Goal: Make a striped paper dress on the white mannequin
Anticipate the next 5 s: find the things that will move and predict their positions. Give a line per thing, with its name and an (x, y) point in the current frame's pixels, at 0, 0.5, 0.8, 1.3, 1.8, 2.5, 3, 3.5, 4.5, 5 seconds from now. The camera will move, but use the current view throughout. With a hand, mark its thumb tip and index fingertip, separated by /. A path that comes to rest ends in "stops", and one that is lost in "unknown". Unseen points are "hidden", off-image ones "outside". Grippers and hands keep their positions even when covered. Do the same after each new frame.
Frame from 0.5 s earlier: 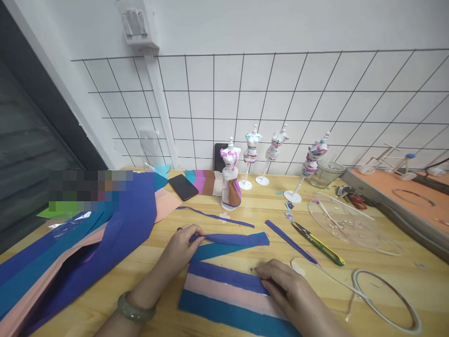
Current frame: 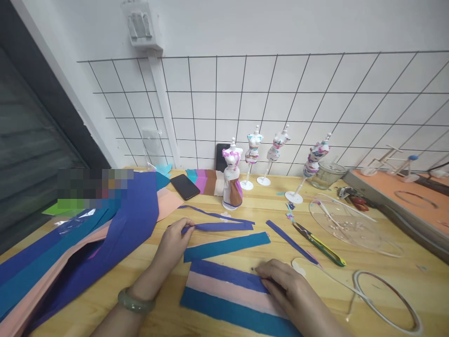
blue paper strip: (221, 227) (219, 230) (219, 230) (219, 230) (222, 228) (229, 244) (245, 277) (246, 267) (246, 259) (247, 256)
left hand: (192, 227)/(195, 228) (212, 251)/(214, 247) (213, 257)/(216, 249) (201, 236)/(203, 230) (197, 234)/(197, 238) (200, 242)/(208, 246) (214, 279)/(229, 274) (217, 261)/(222, 245) (216, 249)/(210, 250) (212, 248)/(210, 247)
right hand: (264, 278)/(254, 277) (265, 277)/(254, 274) (268, 276)/(256, 264) (268, 276)/(262, 279) (268, 272)/(259, 272) (269, 274)/(259, 253) (262, 300)/(258, 289) (278, 273)/(287, 286) (283, 264)/(282, 265) (287, 261)/(286, 264)

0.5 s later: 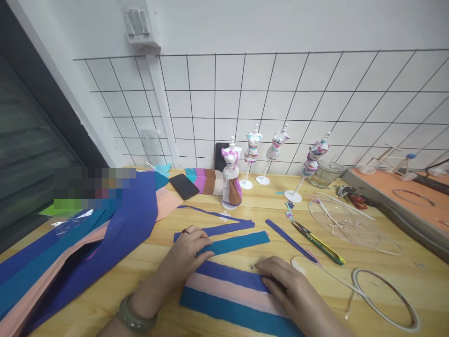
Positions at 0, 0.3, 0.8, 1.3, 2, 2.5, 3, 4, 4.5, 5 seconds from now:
blue paper strip: (217, 229) (217, 229) (219, 229) (221, 227) (229, 244) (245, 277) (246, 266) (245, 258) stops
left hand: (211, 251)/(213, 246) (212, 257)/(216, 249) (201, 235)/(202, 230) (197, 234)/(196, 238) (200, 242)/(207, 246) (213, 279)/(228, 274) (217, 261)/(221, 245) (216, 249)/(209, 249) (212, 248)/(209, 246) (208, 251)/(207, 252)
right hand: (265, 276)/(254, 273) (268, 274)/(256, 263) (268, 275)/(262, 278) (268, 271)/(258, 271) (269, 273)/(259, 252) (261, 299)/(258, 289) (278, 272)/(286, 285) (282, 263)/(282, 264) (287, 260)/(285, 263) (290, 260)/(290, 264)

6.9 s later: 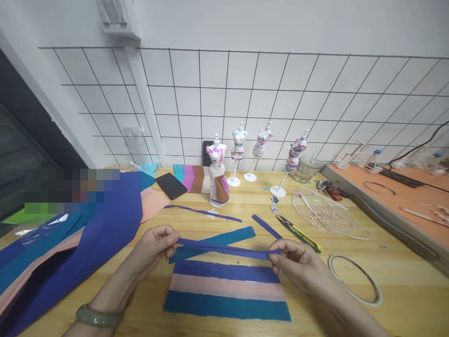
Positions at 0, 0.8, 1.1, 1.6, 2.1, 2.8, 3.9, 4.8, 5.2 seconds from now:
blue paper strip: (224, 250) (222, 246) (222, 246) (223, 250) (225, 249) (225, 248) (224, 254) (221, 261) (227, 266)
left hand: (179, 233)/(170, 245) (175, 234)/(167, 246) (174, 233)/(166, 245) (181, 238)/(171, 243) (186, 244)/(185, 241) (187, 243)/(183, 248) (185, 247)/(185, 249) (179, 245)/(186, 238) (214, 263)/(220, 252)
right hand: (269, 255)/(270, 257) (275, 255)/(275, 258) (275, 255)/(274, 256) (268, 254)/(274, 259) (267, 250)/(266, 259) (267, 249)/(268, 259) (265, 256)/(266, 267) (261, 267)/(263, 282) (259, 271)/(255, 281)

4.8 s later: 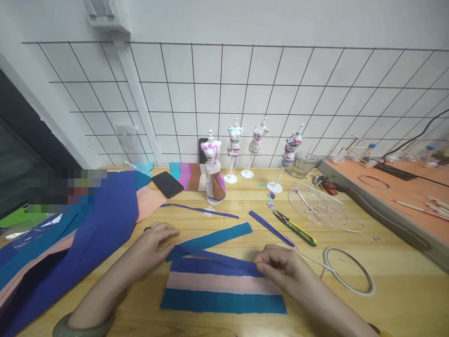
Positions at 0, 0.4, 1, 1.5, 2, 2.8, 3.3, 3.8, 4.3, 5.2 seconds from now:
blue paper strip: (217, 257) (223, 263) (228, 268) (226, 268) (225, 267) (226, 269) (228, 270) (228, 270) (229, 277) (227, 287)
left hand: (175, 243)/(182, 236) (210, 260)/(216, 249) (211, 261)/(205, 281) (205, 261)/(186, 277) (204, 259)/(185, 276) (207, 266)/(205, 276) (211, 271)/(208, 285) (210, 273)/(210, 284) (214, 276)/(214, 287) (215, 283)/(212, 296)
right hand: (257, 262)/(259, 277) (254, 267)/(251, 277) (255, 265)/(254, 276) (256, 262)/(254, 268) (258, 262)/(255, 263) (255, 265)/(252, 272) (255, 266)/(252, 270) (254, 268)/(250, 270) (253, 265)/(244, 265) (243, 283)/(249, 301)

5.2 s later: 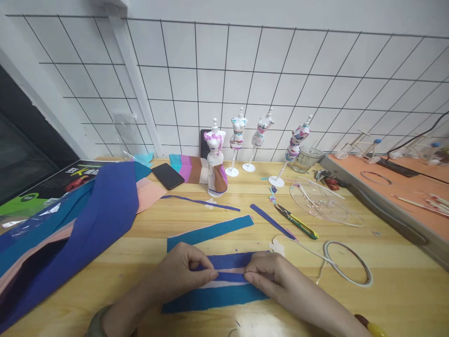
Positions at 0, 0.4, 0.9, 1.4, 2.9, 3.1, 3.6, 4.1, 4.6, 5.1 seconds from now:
blue paper strip: (229, 277) (227, 268) (226, 264) (227, 263) (228, 261) (228, 261) (229, 261) (230, 259) (227, 256) (222, 251)
left hand: (217, 273)/(213, 285) (210, 263)/(204, 275) (209, 260)/(202, 271) (210, 259)/(202, 269) (210, 260)/(202, 272) (211, 261)/(203, 272) (212, 261)/(207, 272) (212, 260)/(208, 270) (206, 252)/(203, 262) (197, 241)/(197, 245)
right hand: (245, 274)/(250, 291) (257, 261)/(267, 282) (259, 262)/(249, 262) (257, 266)/(248, 257) (262, 259)/(255, 265) (262, 261)/(256, 268) (256, 252)/(263, 273) (257, 248)/(267, 247) (255, 253)/(251, 243) (253, 260)/(247, 250)

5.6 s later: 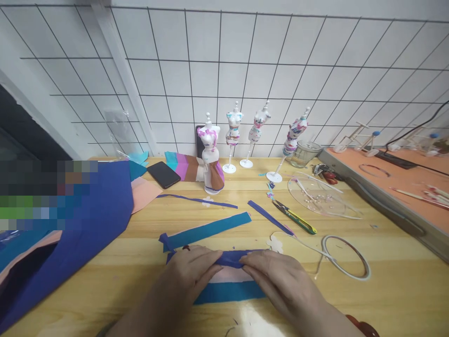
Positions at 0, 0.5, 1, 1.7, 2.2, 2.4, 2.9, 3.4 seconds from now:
blue paper strip: (228, 260) (230, 269) (230, 269) (228, 265) (228, 252) (227, 246) (226, 239) (224, 236)
left hand: (219, 267)/(225, 256) (219, 270)/(225, 280) (220, 269)/(222, 282) (218, 268)/(221, 277) (201, 254)/(196, 267) (198, 248)/(191, 262) (190, 238)/(181, 251) (190, 235)/(181, 245)
right hand: (253, 274)/(241, 264) (247, 268)/(238, 260) (241, 264)/(238, 256) (243, 264)/(241, 276) (259, 244)/(266, 259) (263, 238)/(268, 253) (264, 233)/(272, 248) (263, 231)/(266, 241)

